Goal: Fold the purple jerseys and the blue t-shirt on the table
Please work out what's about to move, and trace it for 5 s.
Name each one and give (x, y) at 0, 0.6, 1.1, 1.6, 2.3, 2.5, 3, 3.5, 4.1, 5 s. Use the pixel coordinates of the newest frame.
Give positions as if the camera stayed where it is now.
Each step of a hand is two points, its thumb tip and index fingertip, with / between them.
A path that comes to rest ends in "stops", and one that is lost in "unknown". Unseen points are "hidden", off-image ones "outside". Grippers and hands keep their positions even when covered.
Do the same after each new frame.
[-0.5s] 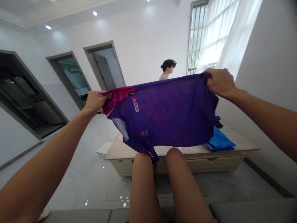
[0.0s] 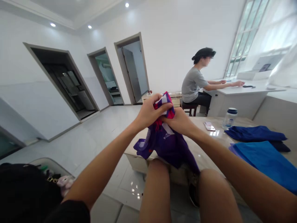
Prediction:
purple jersey with pink striped sleeve: (165, 138) (167, 141) (167, 145) (157, 142) (181, 143) (177, 145) (178, 139) (177, 138) (189, 131) (178, 146)
left hand: (171, 107)/(165, 104) (149, 132)/(151, 132) (168, 116)/(165, 124) (157, 101)/(152, 112) (156, 116)/(155, 119) (158, 126)/(157, 122) (143, 109)/(145, 112) (141, 103)/(140, 104) (150, 114)/(147, 117) (170, 141)/(169, 134)
right hand: (157, 119)/(159, 116) (186, 107)/(185, 109) (223, 135)/(221, 133) (183, 137)/(180, 137) (220, 107)/(214, 111) (227, 103)/(221, 107) (235, 106)/(233, 111) (227, 98)/(225, 106) (245, 98)/(244, 105) (191, 145)/(190, 139)

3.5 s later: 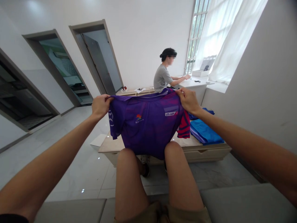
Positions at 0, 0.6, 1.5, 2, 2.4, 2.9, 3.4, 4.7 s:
purple jersey with pink striped sleeve: (148, 124) (156, 116) (153, 133) (152, 137) (150, 141) (151, 146) (153, 143) (156, 129)
left hand: (111, 97)/(111, 99) (122, 107)/(120, 111) (146, 131)/(145, 126) (142, 143)/(141, 141) (137, 139)/(138, 141) (140, 132)/(138, 134) (140, 143)/(141, 141) (136, 109)/(136, 116)
right hand: (176, 87)/(176, 94) (184, 87)/(185, 92) (163, 130)/(162, 126) (170, 145)/(169, 142) (169, 134)/(169, 136) (159, 130)/(161, 130) (157, 128)/(156, 128) (180, 100)/(176, 102)

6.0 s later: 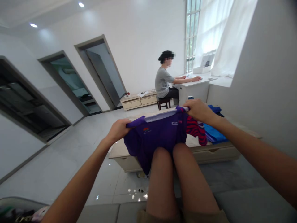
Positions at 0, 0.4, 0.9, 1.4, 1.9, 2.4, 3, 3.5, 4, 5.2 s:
purple jersey with pink striped sleeve: (157, 134) (159, 131) (156, 132) (157, 145) (158, 134) (158, 139) (158, 138) (156, 145) (154, 145) (152, 145)
left hand: (134, 128)/(133, 130) (132, 127)/(132, 128) (127, 126)/(128, 128) (137, 143)/(137, 150) (138, 120)/(137, 119) (146, 136)/(143, 133) (139, 139)/(136, 136) (134, 133)/(133, 132) (131, 140)/(130, 137) (129, 141)/(127, 140)

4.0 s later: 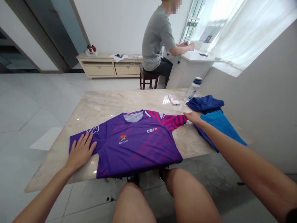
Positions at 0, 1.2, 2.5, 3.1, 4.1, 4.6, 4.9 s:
purple jersey with pink striped sleeve: (135, 144) (132, 146) (134, 146) hidden (137, 149) (145, 148) (143, 148)
left hand: (94, 143)/(91, 133) (86, 150)/(84, 143) (86, 151)/(85, 142) (85, 152)/(85, 142) (88, 150)/(86, 141) (81, 149)/(73, 147) (83, 148)/(81, 152)
right hand: (181, 112)/(183, 117) (178, 125)/(178, 126) (177, 119)/(182, 120) unknown

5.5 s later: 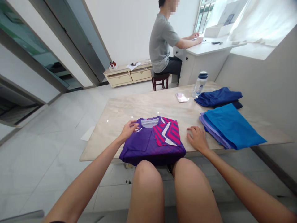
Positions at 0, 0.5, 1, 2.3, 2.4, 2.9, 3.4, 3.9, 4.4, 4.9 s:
purple jersey with pink striped sleeve: (152, 141) (152, 140) (154, 132) (153, 135) (153, 135) (157, 134) (154, 135) (158, 138) (150, 140) (145, 142)
left hand: (139, 124)/(137, 122) (136, 131)/(133, 126) (135, 106)/(133, 106) (137, 152)/(139, 154) (136, 154)/(138, 156) (160, 142)/(162, 143) (192, 138)/(181, 134) (191, 142)/(187, 141) (173, 143)/(167, 137) (139, 146)/(139, 151)
right hand: (189, 133)/(188, 130) (171, 126)/(173, 124) (168, 99)/(168, 98) (179, 145)/(178, 146) (180, 147)/(179, 147) (184, 125)/(186, 126) (182, 133)/(184, 136) (184, 121)/(184, 129) (165, 121)/(166, 120) (146, 122)/(146, 125)

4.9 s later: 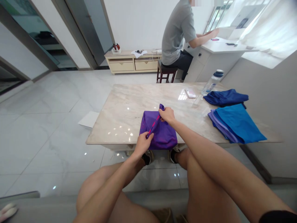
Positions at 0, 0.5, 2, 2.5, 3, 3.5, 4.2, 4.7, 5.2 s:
purple jersey with pink striped sleeve: (158, 130) (157, 131) (155, 132) (153, 132) (152, 131) (155, 131) (155, 114) (158, 132) (157, 133)
left hand: (153, 133)/(153, 138) (142, 133)/(144, 138) (148, 118)/(145, 117) (142, 115)/(142, 113) (139, 126)/(138, 127) (152, 125)/(147, 127) (136, 109)/(130, 115) (137, 123)/(136, 124) (139, 122)/(138, 125)
right hand: (159, 111)/(159, 114) (151, 110)/(150, 114) (166, 112)/(165, 114) (170, 112)/(169, 111) (168, 127)/(170, 127) (163, 128)/(169, 128) (176, 99)/(180, 107) (171, 117)/(174, 120) (160, 126)/(165, 127)

